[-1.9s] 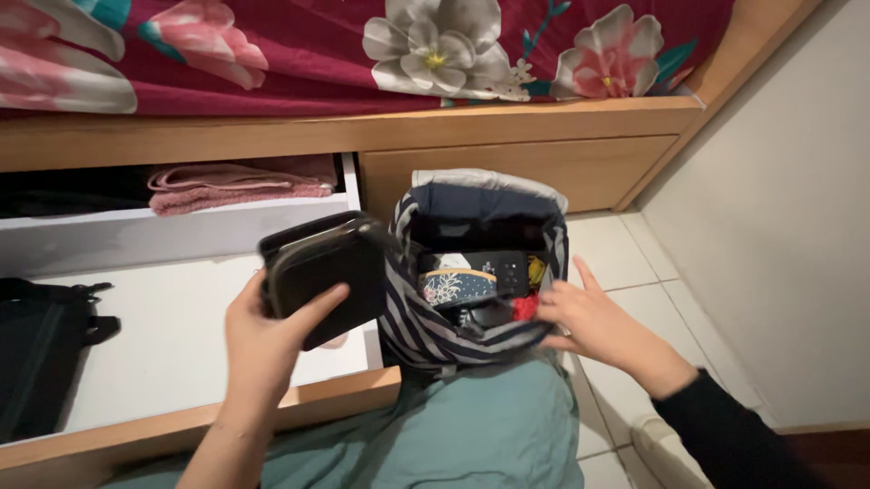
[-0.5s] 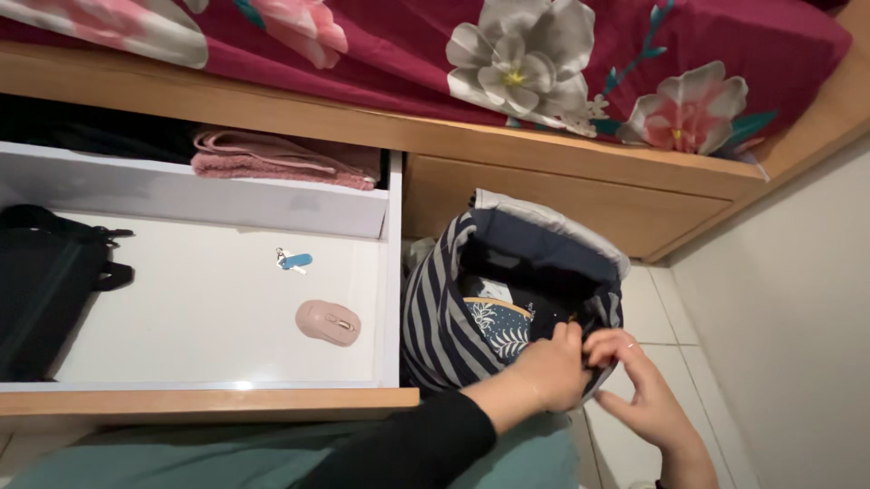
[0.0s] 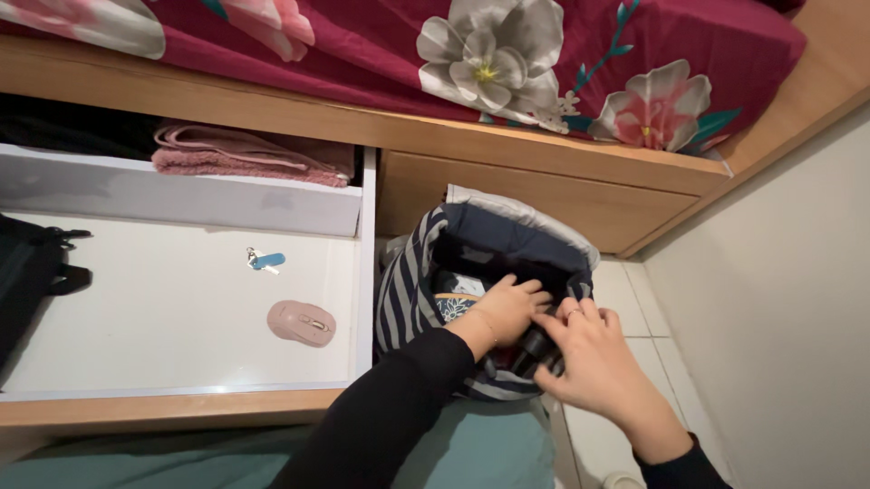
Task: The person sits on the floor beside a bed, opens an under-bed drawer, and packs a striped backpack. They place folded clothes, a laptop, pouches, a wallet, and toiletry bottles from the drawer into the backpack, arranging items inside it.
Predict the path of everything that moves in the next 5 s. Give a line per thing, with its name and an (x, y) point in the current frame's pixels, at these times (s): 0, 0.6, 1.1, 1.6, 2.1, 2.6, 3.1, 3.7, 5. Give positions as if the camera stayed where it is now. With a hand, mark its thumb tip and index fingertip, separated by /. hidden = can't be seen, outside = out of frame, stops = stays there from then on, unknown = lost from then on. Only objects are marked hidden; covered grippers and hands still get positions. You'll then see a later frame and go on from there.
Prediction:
black zippered case: (537, 346) (536, 337) (542, 329) (549, 321) (547, 323) (514, 323) (528, 319) stops
pink computer mouse: (302, 323) (302, 323) (302, 323) (302, 323) (302, 323) (302, 323) (299, 322) (279, 308) (453, 287)
keys with blue tag: (265, 259) (265, 259) (265, 259) (265, 259) (265, 259) (265, 259) (278, 266) (279, 278) (481, 315)
left hand: (523, 328)/(541, 312) (518, 336)/(536, 315) (500, 332)/(514, 305) (560, 342)/(514, 312) (536, 329)/(498, 312) (424, 273)/(420, 269) (260, 273)/(262, 260) (269, 278)/(268, 277) (472, 331)/(479, 297)
right hand: (545, 366)/(539, 316) (518, 367)/(539, 316) (499, 354)/(509, 300) (550, 397)/(558, 334) (574, 374)/(565, 365) (502, 317)/(501, 291) (311, 344)/(303, 299) (278, 324)/(282, 284) (519, 389)/(527, 366)

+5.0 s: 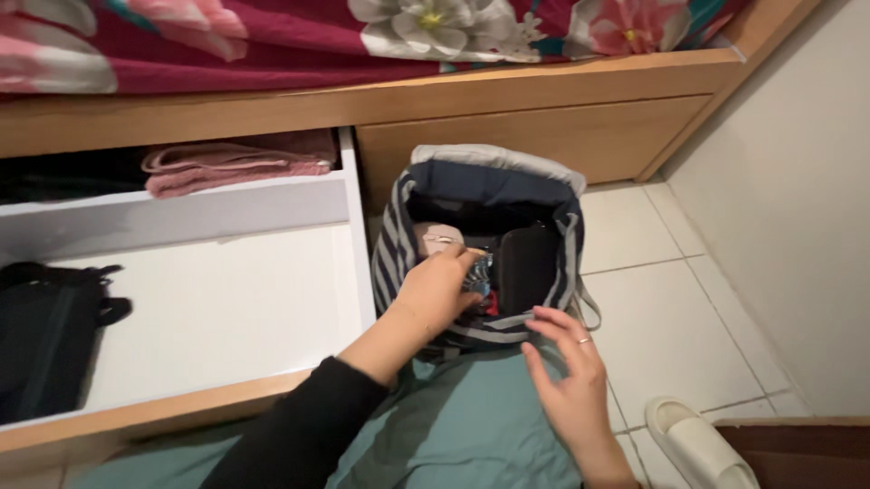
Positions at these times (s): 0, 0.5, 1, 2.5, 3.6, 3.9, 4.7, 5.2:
striped backpack: (483, 251) (489, 255) (498, 252) (508, 260) (479, 271) (361, 272) (267, 333) (244, 338)
keys with blue tag: (478, 278) (231, 413) stops
wooden drawer with white divider: (183, 306) (155, 328) (159, 302) (174, 211) (170, 194) stops
left hand: (472, 296)/(472, 261) (376, 340)/(362, 315) (368, 289)/(355, 266) (353, 131)/(336, 103) (371, 326)/(377, 320) (261, 366)/(275, 357) (395, 325)/(378, 306) (416, 250)/(406, 244)
right hand: (521, 347)/(525, 322) (420, 326)/(442, 299) (459, 299)/(471, 316) (420, 332)/(440, 338) (568, 271)/(563, 266) (455, 239)/(456, 248) (417, 298)/(404, 288) (458, 238)/(449, 240)

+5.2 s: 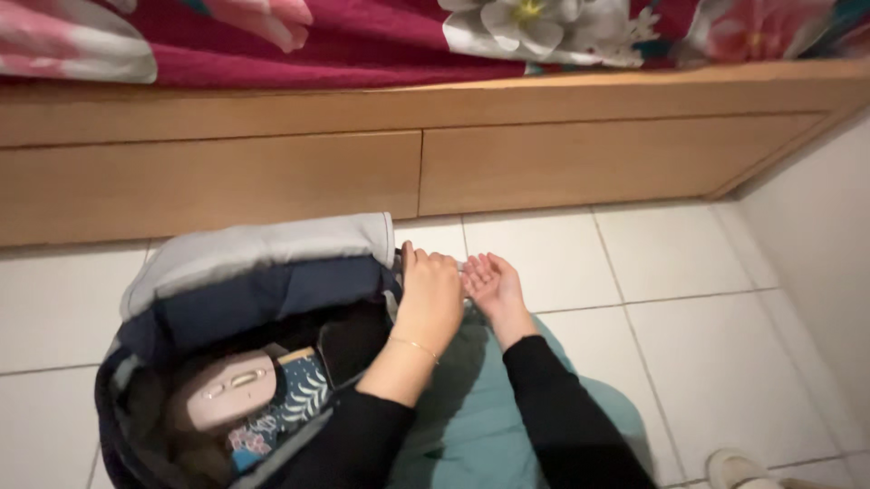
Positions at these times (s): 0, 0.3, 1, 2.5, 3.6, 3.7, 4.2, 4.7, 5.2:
striped backpack: (258, 360) (245, 326) (254, 359) stops
wooden drawer of toiletries and clothes: (605, 163) (605, 163) (614, 186) (661, 308) stops
cream floral pouch: hidden hidden hidden (591, 154) (482, 341) (481, 353) (478, 361) (476, 353) (477, 353)
small pink-labelled bottle: hidden hidden (515, 264) (515, 264) (515, 264) (515, 264) (515, 264) (496, 247) (520, 242)
green hand sanitizer bottle: hidden hidden (531, 313) (531, 313) (531, 313) (531, 313) (531, 313) (531, 313) (496, 347)
left hand: (452, 280)/(440, 272) (448, 289)/(445, 282) (466, 276)/(453, 226) (509, 370)/(479, 341) (412, 390)/(413, 366) (412, 390)/(421, 362) (420, 384)/(426, 313) (421, 395)/(431, 313) (421, 386)/(432, 306)
right hand: (490, 255)/(479, 255) (493, 214)/(470, 226) (497, 268)/(474, 261) (578, 173)/(575, 180) (578, 319)/(570, 331) (579, 334)/(571, 339) (523, 366)/(525, 350) (512, 272)/(503, 238) (535, 270)/(531, 239)

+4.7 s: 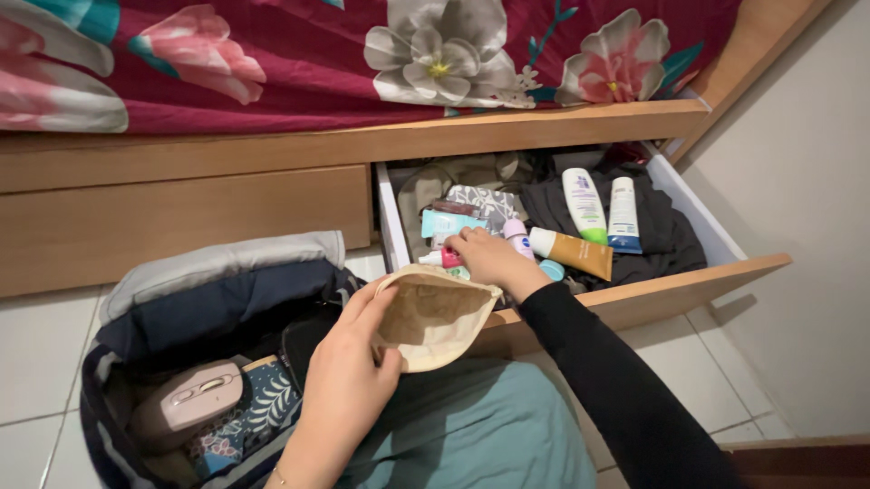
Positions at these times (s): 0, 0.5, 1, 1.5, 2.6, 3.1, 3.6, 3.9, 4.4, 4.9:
cream floral pouch: (430, 318) (430, 314) (417, 318) (423, 317) (421, 310) (400, 325) (397, 322) (400, 317) (401, 323) (407, 320)
small pink-labelled bottle: (446, 257) (464, 247) (429, 307) (420, 299) (419, 296) hidden hidden hidden hidden hidden
green hand sanitizer bottle: (458, 273) (439, 304) (420, 335) (405, 332) (405, 324) (400, 357) hidden hidden hidden hidden
light blue tube: (453, 225) (453, 225) (453, 225) (453, 225) (499, 187) (396, 331) (396, 342) (397, 349) (397, 360) (409, 337)
clear bottle with pink top: (446, 242) (446, 242) (446, 242) (446, 242) (515, 222) (435, 333) (392, 322) (396, 320) (403, 315) (437, 281)
dark red lip gloss: (455, 208) (455, 208) (455, 208) (455, 208) (479, 184) hidden hidden hidden hidden (395, 306)
left hand: (387, 357)/(391, 290) (387, 348)/(390, 280) (392, 352)/(401, 279) (384, 356)/(395, 274) (388, 344)/(391, 271) (380, 351)/(384, 273) stops
right hand: (461, 274)/(450, 247) (477, 267)/(472, 243) (461, 329)/(426, 294) (492, 247)/(494, 237) (495, 233)/(479, 174) (443, 348)/(387, 295) (409, 332)/(385, 296) (411, 342)/(394, 304) (412, 321)/(409, 300) (427, 312)/(422, 270)

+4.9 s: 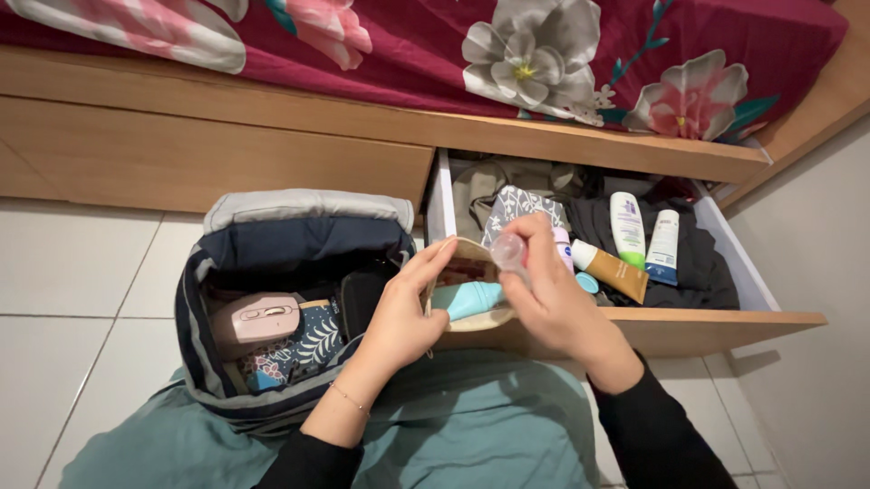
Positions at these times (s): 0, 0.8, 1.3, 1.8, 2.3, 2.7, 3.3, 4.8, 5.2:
cream floral pouch: (469, 285) (476, 286) (480, 286) (473, 289) (477, 288) (483, 285) (531, 285) (522, 278) (521, 289)
light blue tube: (470, 299) (472, 295) (476, 296) (466, 301) (477, 287) (482, 285) (522, 297) (522, 290) hidden
clear bottle with pink top: (510, 253) (441, 275) (447, 274) (446, 276) (451, 268) (455, 262) (509, 271) (502, 270) hidden
pink roll-on deodorant: (561, 247) (559, 242) (559, 227) (496, 271) (481, 366) (480, 372) (510, 363) (588, 241) (510, 288)
red lip balm stick: (558, 268) (558, 268) (566, 243) (539, 275) (520, 365) (525, 372) (562, 373) (643, 270) (545, 296)
left hand: (436, 313)/(457, 242) (434, 309)/(451, 240) (435, 310)/(454, 242) (446, 305)/(454, 246) (433, 289)/(433, 276) (437, 280)/(433, 254) (475, 280)/(496, 251) (492, 294)/(498, 241) (475, 295)/(473, 284)
right hand: (494, 278)/(497, 240) (555, 238)/(566, 233) (550, 249)/(561, 232) (490, 310)/(487, 278) (497, 378)/(483, 346) (499, 385)/(489, 350) (523, 380)/(518, 340) (559, 287)/(561, 248) (539, 312)/(530, 275)

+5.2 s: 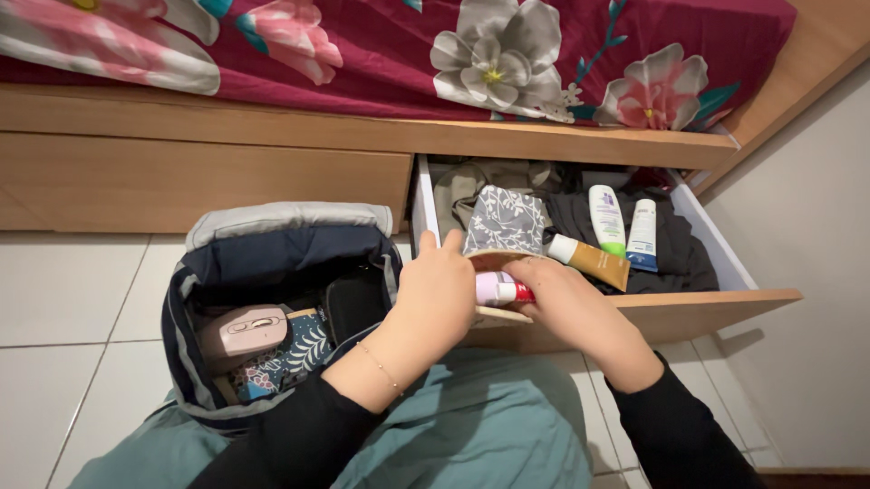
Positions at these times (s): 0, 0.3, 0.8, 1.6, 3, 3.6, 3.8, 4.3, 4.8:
cream floral pouch: (500, 288) (497, 292) (509, 288) (501, 289) (489, 280) (504, 274) (468, 259) (474, 259) (505, 291)
light blue tube: hidden hidden hidden (503, 284) (473, 267) (481, 251) (477, 241) (483, 245) hidden
pink roll-on deodorant: (491, 288) (488, 285) (504, 293) (501, 302) (499, 294) (490, 270) (488, 268) (484, 261) hidden
red lip balm stick: (515, 292) (518, 294) (546, 260) (481, 271) hidden hidden hidden hidden hidden
small round blue jar: (576, 277) (576, 277) (576, 277) (576, 277) (511, 279) hidden hidden hidden hidden
left hand: (457, 297)/(454, 287) (452, 299)/(447, 291) (473, 292)/(482, 258) (459, 290)/(466, 246) (465, 292)/(463, 241) (477, 289)/(461, 245) (572, 293)/(569, 250) (564, 293)/(568, 277) (482, 241)/(480, 240)
right hand: (520, 309)/(508, 273) (511, 308)/(509, 274) (517, 278)/(533, 253) (575, 236)/(575, 223) (551, 291)/(539, 271) (590, 265)/(597, 278) (590, 262)/(592, 275) (560, 306)/(561, 285) (559, 339)/(566, 337)

